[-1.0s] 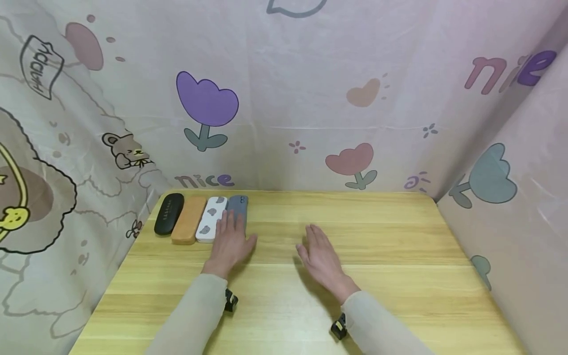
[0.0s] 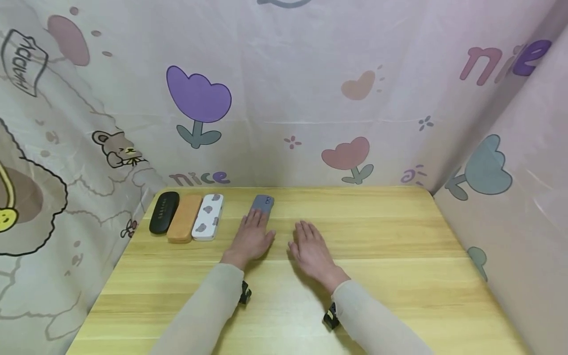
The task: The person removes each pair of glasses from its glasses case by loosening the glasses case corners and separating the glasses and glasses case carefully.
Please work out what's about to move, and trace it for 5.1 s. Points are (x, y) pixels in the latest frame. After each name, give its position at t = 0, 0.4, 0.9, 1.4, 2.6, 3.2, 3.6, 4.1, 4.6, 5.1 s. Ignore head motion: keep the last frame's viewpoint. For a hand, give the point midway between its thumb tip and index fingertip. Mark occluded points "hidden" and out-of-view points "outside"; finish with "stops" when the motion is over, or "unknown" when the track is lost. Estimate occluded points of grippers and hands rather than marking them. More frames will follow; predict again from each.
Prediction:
blue-gray glasses case: (259, 213) (281, 218) (296, 233) (297, 236) (295, 249) stops
left hand: (264, 222) (284, 233) (294, 247) (279, 251) (271, 253) stops
right hand: (288, 234) (299, 227) (304, 231) (310, 247) (309, 257) (308, 257) (307, 257) (307, 257) (302, 254) (301, 252)

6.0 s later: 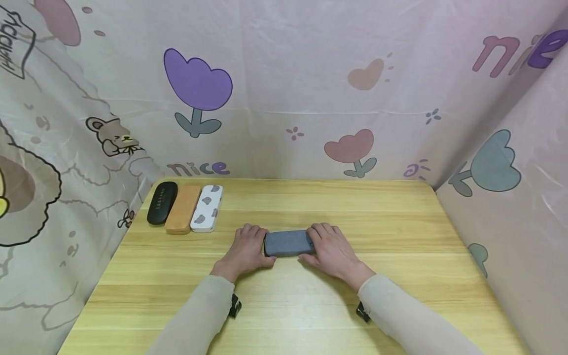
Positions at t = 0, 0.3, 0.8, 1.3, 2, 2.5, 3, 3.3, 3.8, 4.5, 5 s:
right hand: (298, 245) (298, 245) (299, 245) (299, 244) (299, 238) (301, 226) (302, 231) (290, 245) stops

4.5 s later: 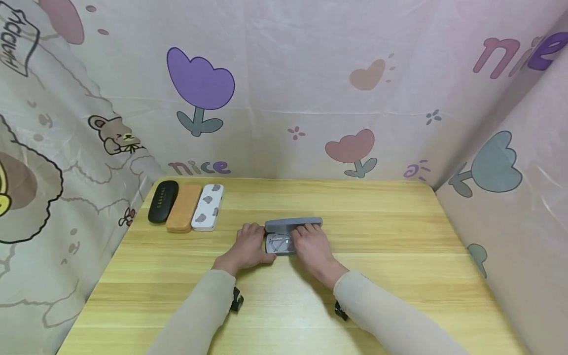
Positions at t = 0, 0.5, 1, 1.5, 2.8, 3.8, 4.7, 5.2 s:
thin-framed clear glasses: (288, 243) (288, 241) (302, 236) (360, 221) (399, 208) (405, 210) stops
right hand: (291, 239) (292, 241) (307, 240) (366, 226) (407, 207) (363, 205) (309, 223) (309, 225)

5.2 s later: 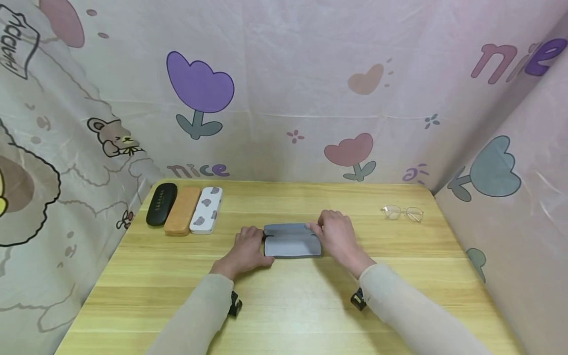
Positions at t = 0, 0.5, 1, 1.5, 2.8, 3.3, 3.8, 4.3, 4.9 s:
right hand: (308, 228) (308, 231) (308, 232) (309, 233) (309, 234) (309, 235) (310, 238) (309, 249) (304, 254)

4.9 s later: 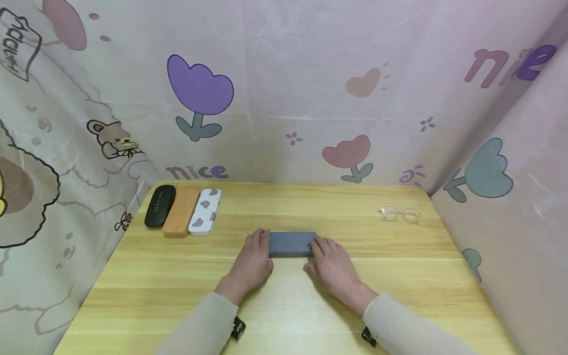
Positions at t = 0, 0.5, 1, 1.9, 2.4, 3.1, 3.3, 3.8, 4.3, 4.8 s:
blue-gray glasses case: (293, 244) (292, 243) (305, 237) (340, 215) (348, 209) stops
left hand: (262, 247) (265, 261) (280, 254) (316, 231) (325, 225) (327, 224) (327, 225) (328, 223) (307, 214) (258, 214)
right hand: (303, 255) (300, 269) (314, 256) (342, 231) unknown

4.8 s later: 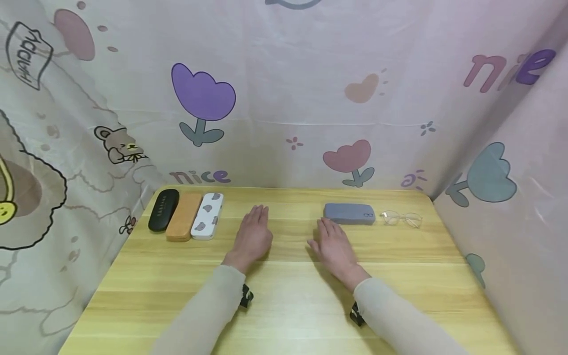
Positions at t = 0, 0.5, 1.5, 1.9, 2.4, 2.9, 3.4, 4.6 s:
white bear-patterned glasses case: (208, 216) (208, 213) (212, 213) (225, 215) (247, 221) (272, 232) (282, 240) (280, 258)
left hand: (260, 218) (216, 220) (211, 225) (224, 229) (245, 238) (268, 252) (268, 258) (257, 263)
right hand: (310, 232) (277, 241) (256, 248) (260, 248) (268, 245) (278, 238) (288, 245) (288, 267)

